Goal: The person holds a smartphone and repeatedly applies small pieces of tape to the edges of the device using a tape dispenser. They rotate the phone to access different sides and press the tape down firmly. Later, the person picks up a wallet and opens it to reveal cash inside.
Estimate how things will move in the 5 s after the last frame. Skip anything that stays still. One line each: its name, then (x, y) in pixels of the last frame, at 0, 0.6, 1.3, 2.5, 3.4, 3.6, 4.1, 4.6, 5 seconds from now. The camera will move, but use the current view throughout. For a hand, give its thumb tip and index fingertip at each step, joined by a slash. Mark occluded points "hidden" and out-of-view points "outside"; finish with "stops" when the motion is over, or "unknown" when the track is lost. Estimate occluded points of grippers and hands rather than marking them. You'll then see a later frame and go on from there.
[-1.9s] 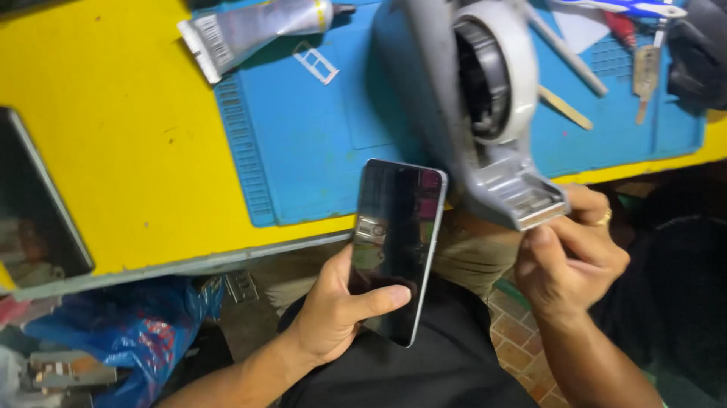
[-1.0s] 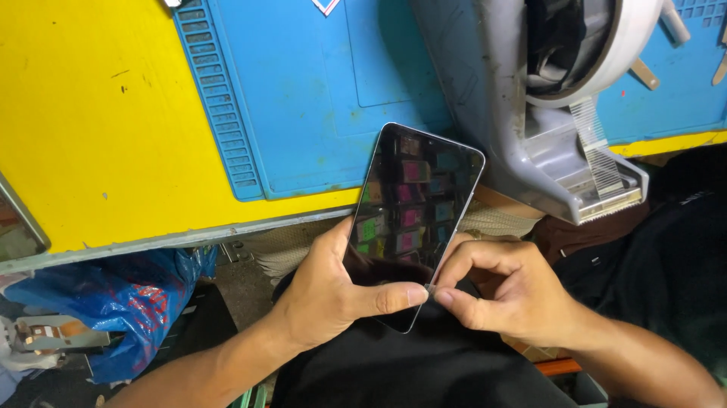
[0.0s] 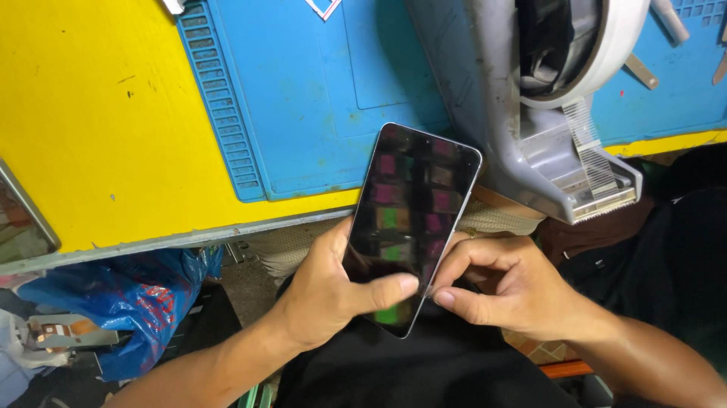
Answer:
silver-edged smartphone: (410, 227) (407, 229) (380, 237) (388, 231) (401, 218) (401, 217) (406, 217) (401, 225) (409, 219)
small clear tape piece: hidden hidden hidden hidden hidden hidden (626, 235) (584, 209) (435, 317)
left hand: (413, 281)/(414, 234) (400, 252)/(412, 227) (364, 246)/(390, 234) (375, 265)/(402, 278) (399, 274)/(417, 277) (400, 272)/(419, 279) (406, 271)/(430, 289) (403, 297)/(408, 263) (408, 320)/(402, 254)
right hand: (438, 298)/(437, 296) (434, 297)/(429, 294) (383, 285)/(387, 259) (638, 251)/(594, 189) (613, 218)/(624, 213) (621, 226)/(622, 220) (629, 255)/(626, 256) (577, 204)/(569, 189) (445, 318)/(452, 326)

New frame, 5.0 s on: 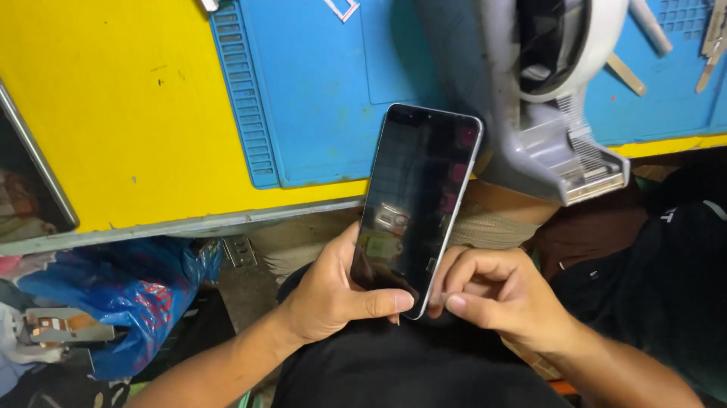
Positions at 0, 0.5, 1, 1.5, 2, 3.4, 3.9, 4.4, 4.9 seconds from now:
silver-edged smartphone: (416, 209) (416, 204) (415, 200) (416, 202) (416, 208) (372, 207) (370, 209) (370, 208) (394, 209)
small clear tape piece: (438, 300) (424, 306) (422, 302) (421, 305) (421, 308) hidden hidden hidden hidden
left hand: (413, 302)/(408, 243) (409, 299)/(412, 232) (412, 300)/(409, 231) (408, 297)/(412, 231) (395, 256)/(403, 241) (355, 250)/(389, 243) (356, 252)/(389, 245) (357, 253)/(389, 245) (372, 254)/(397, 246)
right hand: (448, 300)/(454, 309) (434, 307)/(438, 316) (432, 307)/(438, 315) (432, 308)/(438, 314) (428, 309)/(430, 312) (372, 302)/(380, 278) (379, 296)/(381, 275) (380, 298)/(381, 278) (423, 256)/(403, 230)

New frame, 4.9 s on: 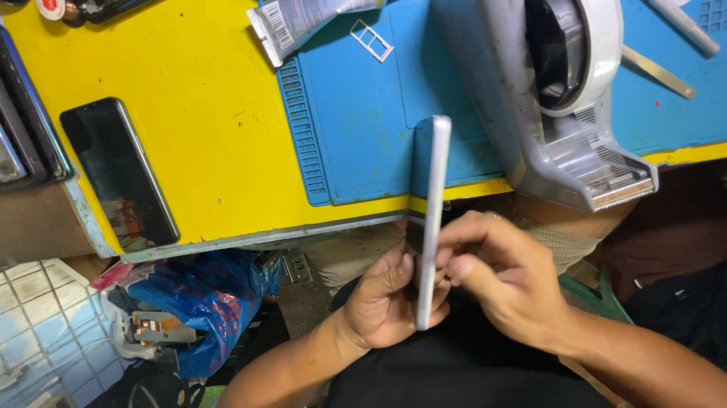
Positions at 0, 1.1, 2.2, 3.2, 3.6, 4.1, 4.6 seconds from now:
silver-edged smartphone: (429, 221) (416, 245) (468, 295) (476, 293) (480, 296) (467, 289) (469, 291)
small clear tape piece: hidden hidden hidden (654, 219) (629, 219) (537, 278) (523, 283)
left hand: (411, 263)/(435, 256) (358, 257)/(407, 273) (461, 249)/(467, 240) (489, 261)/(470, 238) (493, 262)/(474, 245) (501, 268)/(473, 249) (504, 281)/(473, 260)
right hand: (455, 263)/(438, 240) (458, 297)/(465, 261) (610, 242)/(616, 172) (657, 235)/(659, 231) (634, 228)/(627, 222) (546, 281)/(548, 282) (529, 289)/(534, 290)

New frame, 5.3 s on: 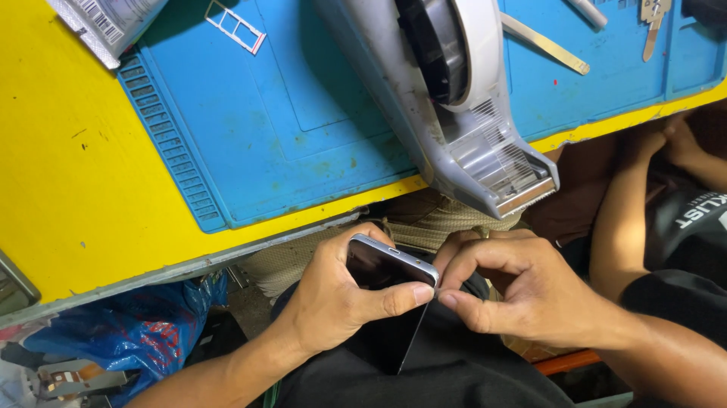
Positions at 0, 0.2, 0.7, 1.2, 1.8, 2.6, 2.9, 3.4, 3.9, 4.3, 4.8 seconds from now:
silver-edged smartphone: (390, 304) (391, 305) (393, 305) (398, 312) (420, 338) (416, 366) (418, 374) (413, 381) (415, 388) (413, 378) (388, 319)
left hand: (427, 290)/(390, 272) (428, 292)/(390, 274) (403, 295)/(412, 280) (404, 286)/(413, 268) (419, 284)/(436, 301) (414, 318)/(431, 332) (421, 328)/(439, 340) (420, 387)/(455, 344) (422, 391)/(457, 353) (402, 372)/(458, 316) (379, 314)/(399, 292)
right hand: (441, 300)/(447, 302) (443, 303)/(448, 304) (446, 306)/(444, 301) (443, 300)/(442, 300) (449, 288)/(447, 256) (468, 340)/(444, 307) (469, 348)/(449, 321) (479, 345)/(450, 329) (477, 351)/(443, 346) (464, 358)/(440, 312) (566, 147)/(572, 132)

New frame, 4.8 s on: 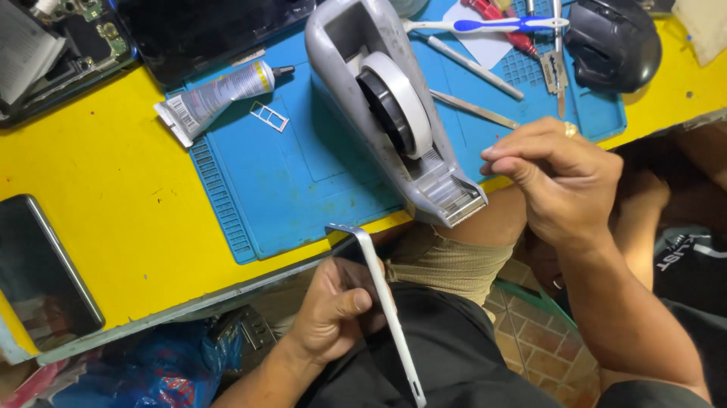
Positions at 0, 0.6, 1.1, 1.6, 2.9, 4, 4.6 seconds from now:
silver-edged smartphone: (377, 308) (377, 277) (373, 267) (382, 272) (369, 288) (369, 288) (373, 308)
small clear tape piece: hidden hidden hidden (482, 224) (409, 292) (403, 295) (393, 301)
left hand: (368, 299)/(387, 290) (383, 269)/(392, 264) (388, 264)/(390, 244) (392, 269)/(385, 236) (388, 285)/(378, 255) (387, 292)/(378, 252) (368, 268)/(390, 254)
right hand: (491, 166)/(494, 156) (470, 213)/(458, 186) (472, 207)/(480, 196) (492, 235)/(489, 235) (414, 292)/(420, 299) (413, 297)/(418, 300) (400, 301)/(393, 299)

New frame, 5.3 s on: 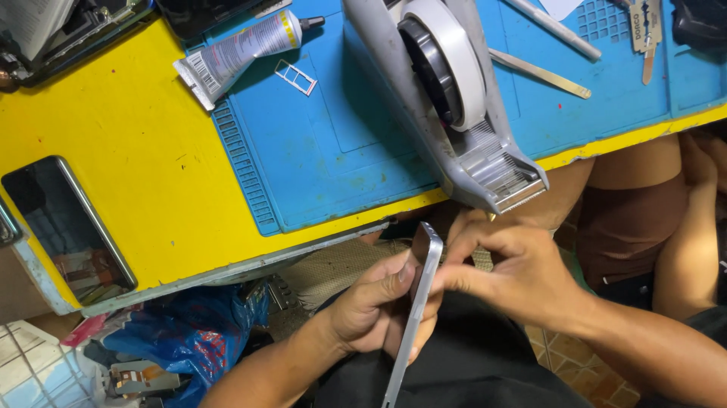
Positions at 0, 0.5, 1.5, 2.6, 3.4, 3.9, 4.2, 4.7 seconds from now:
silver-edged smartphone: (413, 314) (401, 269) (404, 270) (398, 264) (397, 259) (399, 262) (393, 268) (373, 276)
small clear tape piece: hidden hidden (534, 224) (432, 305) (423, 301) (425, 303) (416, 309) hidden
left hand: (414, 270)/(430, 280) (397, 261)/(406, 239) (404, 274)/(417, 252) (411, 296)/(407, 248) (411, 293)/(407, 250) (406, 295)/(404, 249) (386, 263)/(399, 252) (362, 259)/(381, 256)
right hand: (427, 284)/(445, 276) (519, 220)/(511, 155) (542, 231)/(544, 223) (440, 305)/(443, 311) (432, 302)/(437, 306) (432, 302)/(437, 307) (424, 309)/(421, 307) (380, 307)/(388, 302)

